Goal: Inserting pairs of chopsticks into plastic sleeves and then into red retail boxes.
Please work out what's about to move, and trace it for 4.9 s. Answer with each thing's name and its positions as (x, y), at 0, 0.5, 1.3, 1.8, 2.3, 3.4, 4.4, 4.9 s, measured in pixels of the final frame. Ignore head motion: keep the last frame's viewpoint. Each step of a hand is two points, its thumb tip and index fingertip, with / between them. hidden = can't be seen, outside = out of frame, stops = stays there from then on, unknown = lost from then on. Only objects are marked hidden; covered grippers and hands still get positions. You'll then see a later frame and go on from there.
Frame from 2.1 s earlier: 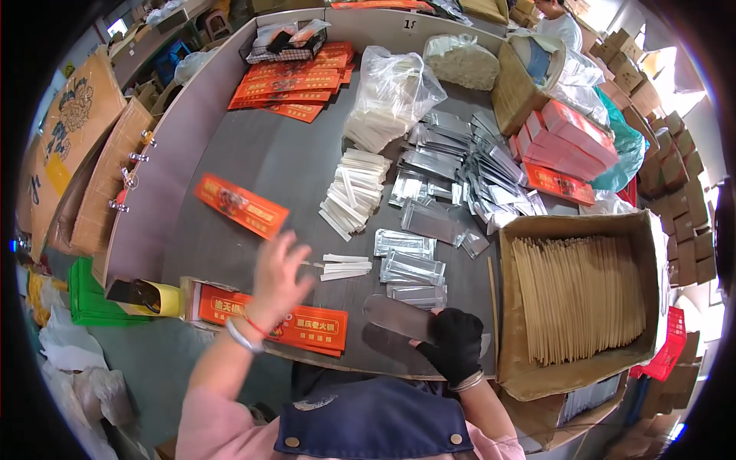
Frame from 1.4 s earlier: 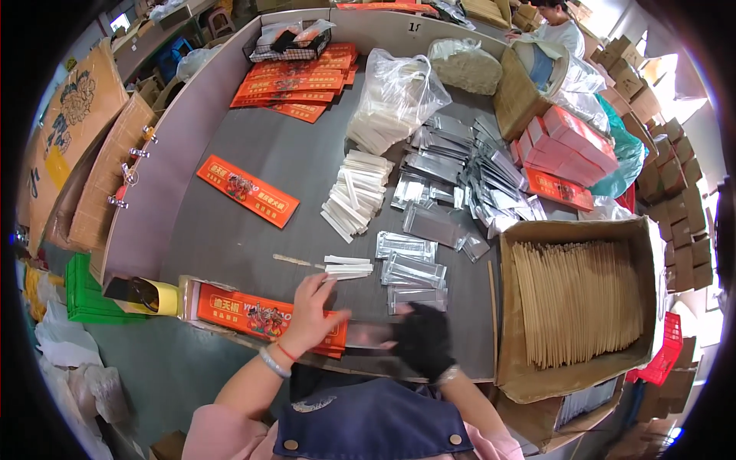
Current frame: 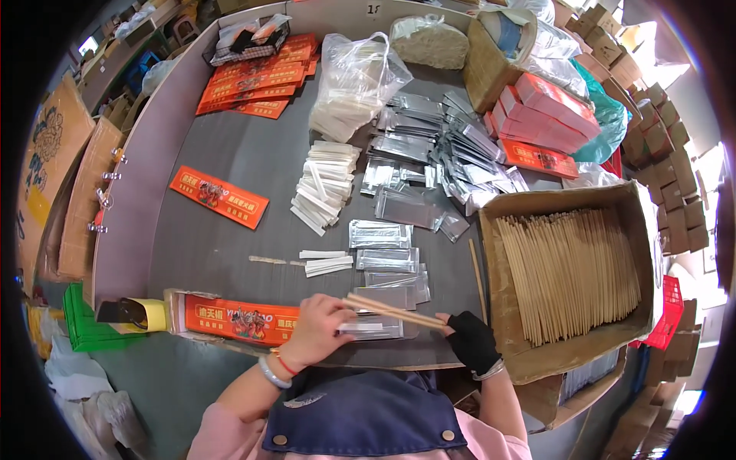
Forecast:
flat metal guide blade: (379, 329) (379, 329) (401, 307) (387, 335) (364, 333) (383, 331) stops
red chopstick sleeve: (255, 321) (282, 324) (242, 264) (202, 209) stops
red chopstick sleeve: hidden hidden (257, 323) (257, 323) (257, 323) (257, 323) (276, 324) (278, 328)
pair of wooden chopsticks: (397, 312) (386, 323) hidden hidden hidden hidden hidden hidden
pair of wooden chopsticks: hidden hidden hidden hidden hidden (505, 286) (374, 326) hidden
silver wipe packet: hidden hidden hidden (386, 297) (386, 297) (387, 307) (374, 332) hidden
left hand: (350, 341)/(349, 323) (355, 346)/(357, 309) (307, 293)/(315, 283) (335, 333)/(301, 291) (331, 297)/(322, 275) (371, 319)/(363, 309) (346, 349)/(349, 315) (342, 341)/(356, 326)
right hand: (445, 331)/(441, 319) (397, 331)/(400, 320) (407, 336)/(423, 307) (390, 353)/(402, 322) (384, 327)/(396, 297) (504, 312)/(510, 311) (402, 332)/(402, 323) (382, 347)/(389, 312)

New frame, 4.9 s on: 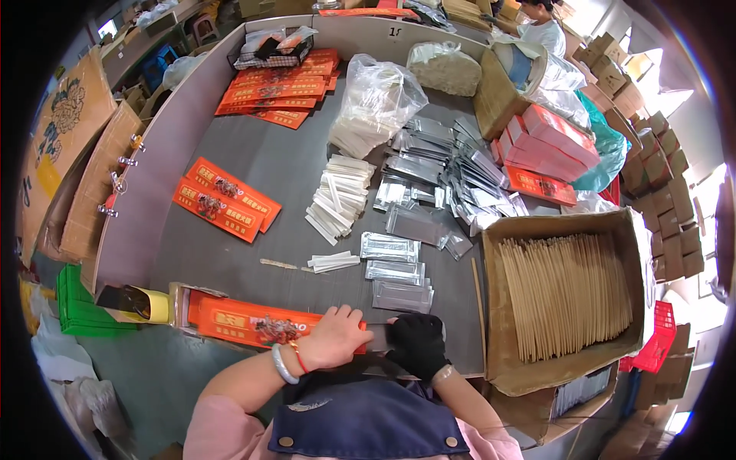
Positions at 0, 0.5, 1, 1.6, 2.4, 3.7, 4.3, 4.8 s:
flat metal guide blade: (382, 337) (399, 333) (386, 346) (380, 335) (380, 335) (381, 336) (396, 334) (374, 334)
red chopstick sleeve: (284, 328) (219, 219) stops
red chopstick sleeve: hidden (264, 322) (264, 322) (264, 322) (264, 322) (281, 328) (229, 189) (229, 189)
left hand: (347, 345)/(363, 331) (339, 336)/(311, 293) (343, 339)/(314, 293) (332, 263)/(330, 261) (389, 303)/(393, 291) (353, 340)/(365, 334) (341, 335)/(312, 292) (337, 291)/(331, 272)
right hand: (385, 354)/(395, 321) (405, 353)/(421, 324) (382, 362)/(393, 329) (517, 325)/(532, 320) (524, 325)/(528, 323) (385, 353)/(394, 321) (401, 352)/(415, 321) (418, 323)/(433, 300)

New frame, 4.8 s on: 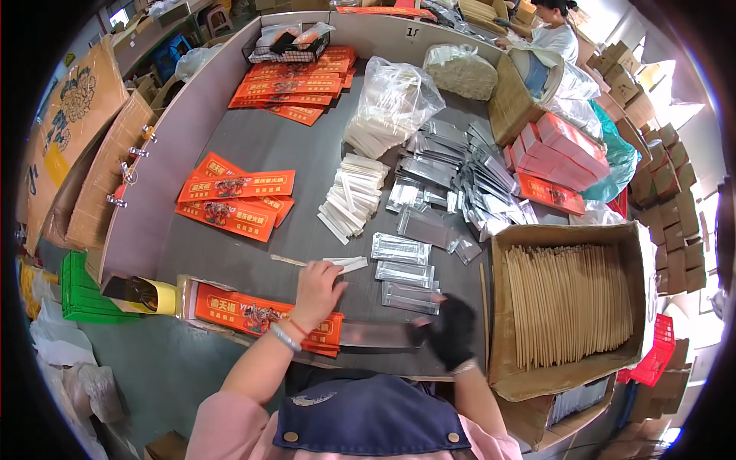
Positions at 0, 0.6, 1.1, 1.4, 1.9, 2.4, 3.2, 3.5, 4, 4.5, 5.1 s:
flat metal guide blade: (379, 335) (394, 334) (394, 334) (394, 334) (394, 334) (394, 334) (394, 334) (387, 340) (401, 335) (367, 332) (386, 336)
red chopstick sleeve: (267, 316) (267, 316) (267, 316) (267, 316) (271, 317) (269, 318) (295, 325) (286, 323) (244, 172) stops
pair of wooden chopsticks: hidden hidden (562, 313) (521, 278) (400, 336) (402, 334) (393, 332) hidden hidden hidden hidden
silver wipe packet: (400, 248) (400, 248) (406, 252) (401, 254) (380, 333) (386, 331) (389, 336) hidden hidden hidden hidden
white wrapped toothpick: hidden hidden hidden (394, 255) (385, 357) (394, 355) hidden hidden hidden hidden hidden
left hand: (343, 290)/(337, 272) (369, 266)/(364, 263) (384, 262)/(384, 245) (383, 262)/(379, 249) (346, 345)/(348, 315) (372, 348)/(371, 342) (366, 349)/(378, 314) (360, 344)/(373, 331) (346, 335)/(322, 293) (360, 316)/(350, 281) (384, 262)/(386, 247)
right hand: (422, 325)/(438, 303) (513, 334)/(521, 330) (533, 327)/(527, 326) (509, 317)/(507, 314) (444, 347)/(441, 333) (436, 344)/(433, 332) (401, 339)/(405, 325) (388, 354)/(400, 323) (404, 353)/(420, 325) (387, 339)/(400, 311) (505, 333)/(516, 330)

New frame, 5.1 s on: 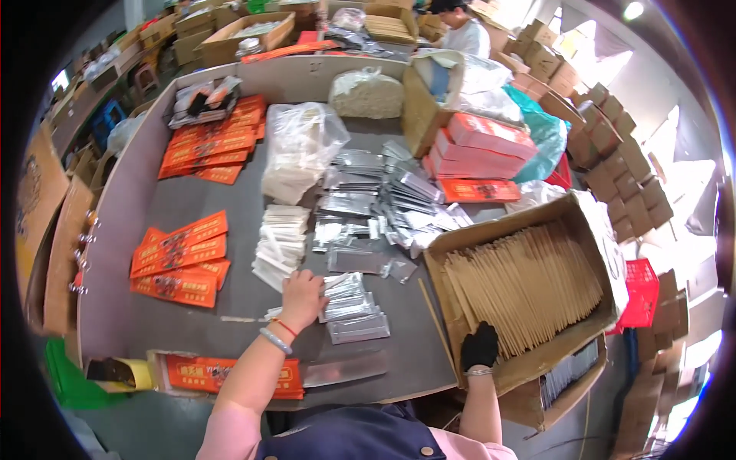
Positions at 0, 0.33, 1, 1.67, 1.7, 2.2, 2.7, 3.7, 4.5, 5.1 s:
flat metal guide blade: (345, 369) (345, 369) (345, 369) (345, 369) (345, 369) (366, 350) (337, 377) (347, 369) stops
red chopstick sleeve: (233, 376) (233, 376) (245, 377) (258, 373) (257, 375) (185, 287) (174, 272) stops
red chopstick sleeve: hidden hidden hidden hidden hidden (234, 377) (234, 377) (234, 377) (234, 377) (250, 376)
pair of wooden chopsticks: hidden (470, 297) (351, 366) hidden hidden hidden hidden hidden hidden hidden
pair of wooden chopsticks: hidden hidden hidden hidden hidden hidden hidden (481, 295) (383, 321) (343, 367)
silver wipe packet: (343, 285) (342, 285) (342, 375) hidden hidden hidden hidden hidden hidden hidden
silver wipe packet: hidden hidden hidden hidden hidden (335, 287) (335, 287) (346, 286) (340, 370) (342, 374)
left hand: (326, 300)/(324, 285) (327, 297)/(322, 285) (324, 391)/(315, 358) (329, 374)/(339, 346) (328, 372)/(337, 345) (269, 336)/(261, 313) (312, 377)/(277, 342) (330, 298)/(326, 283) (319, 316)/(315, 311) (325, 390)/(320, 358)
right hand: (469, 334)/(479, 329) (479, 331)/(486, 327) (370, 368)/(364, 360) (339, 369)/(348, 351) (335, 372)/(344, 351) (375, 369)/(388, 342) (336, 393)/(339, 362) (484, 329)/(489, 325) (418, 346)/(415, 334) (368, 373)/(363, 361)

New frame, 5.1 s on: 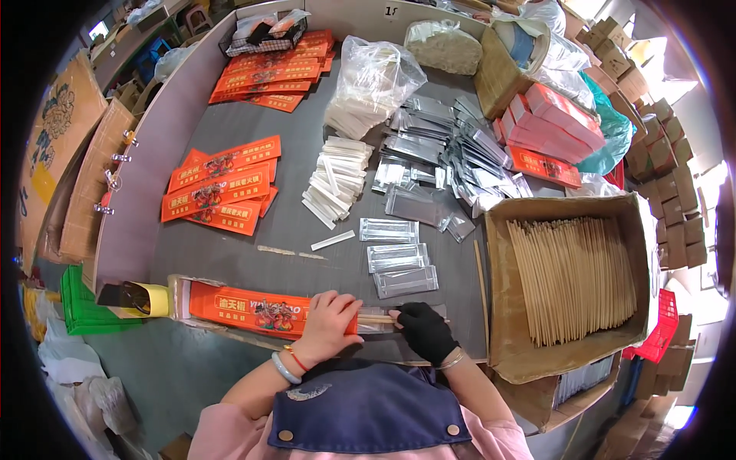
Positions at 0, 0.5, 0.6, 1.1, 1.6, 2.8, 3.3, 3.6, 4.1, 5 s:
flat metal guide blade: (389, 320) (381, 322) (386, 307) (399, 319) (372, 320) (388, 319) (388, 319) (388, 319) (385, 310) (358, 322)
red chopstick sleeve: (279, 314) (280, 317) (255, 282) (230, 249) stops
red chopstick sleeve: hidden hidden (258, 312) (258, 312) (258, 312) (258, 312) (266, 310) (287, 315) (255, 292) (214, 193)
pair of wooden chopsticks: hidden hidden hidden hidden hidden (507, 275) (404, 307) (388, 312) hidden hidden
silver wipe packet: hidden hidden hidden hidden hidden (389, 236) (379, 319) (384, 320) hidden hidden
left hand: (353, 340)/(356, 304) (353, 334)/(366, 320) (332, 309)/(338, 299) (350, 323)/(318, 279) (340, 279)/(327, 251) (377, 245)/(367, 234) (350, 330)/(351, 300) (359, 338)/(361, 302) (340, 311)/(346, 300) (338, 283)/(329, 250)
right hand: (401, 329)/(400, 316) (382, 338)/(391, 304) (398, 333)/(412, 301) (406, 340)/(417, 307) (402, 316)/(418, 288) (508, 316)/(513, 313) (453, 318)/(452, 306) (410, 320)/(408, 307) (398, 331)/(413, 297) (375, 321)/(386, 289)

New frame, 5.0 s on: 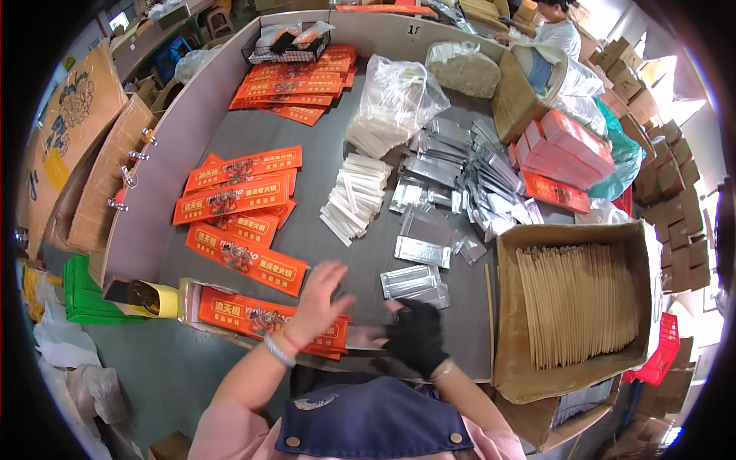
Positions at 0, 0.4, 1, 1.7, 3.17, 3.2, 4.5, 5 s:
flat metal guide blade: (368, 337) (388, 336) (388, 336) (388, 336) (395, 328) (409, 320) (391, 337) (391, 337)
red chopstick sleeve: (273, 321) (273, 321) (273, 321) (273, 321) (273, 295) (271, 272) (247, 238) (247, 238)
pair of wooden chopsticks: hidden hidden (576, 325) (480, 280) hidden hidden hidden hidden
left hand: (350, 297)/(344, 265) (343, 270)/(342, 266) (399, 291)/(399, 273) (398, 290)/(400, 273) (349, 326)/(356, 318) (341, 307)/(345, 300) (390, 282)/(388, 275) (398, 288)/(398, 274)
right hand: (385, 337)/(398, 306) (526, 329)/(541, 324) (543, 328)/(539, 326) (493, 319)/(493, 314) (405, 348)/(421, 317) (413, 346)/(432, 317) (524, 330)/(532, 327) (527, 335)/(533, 334)

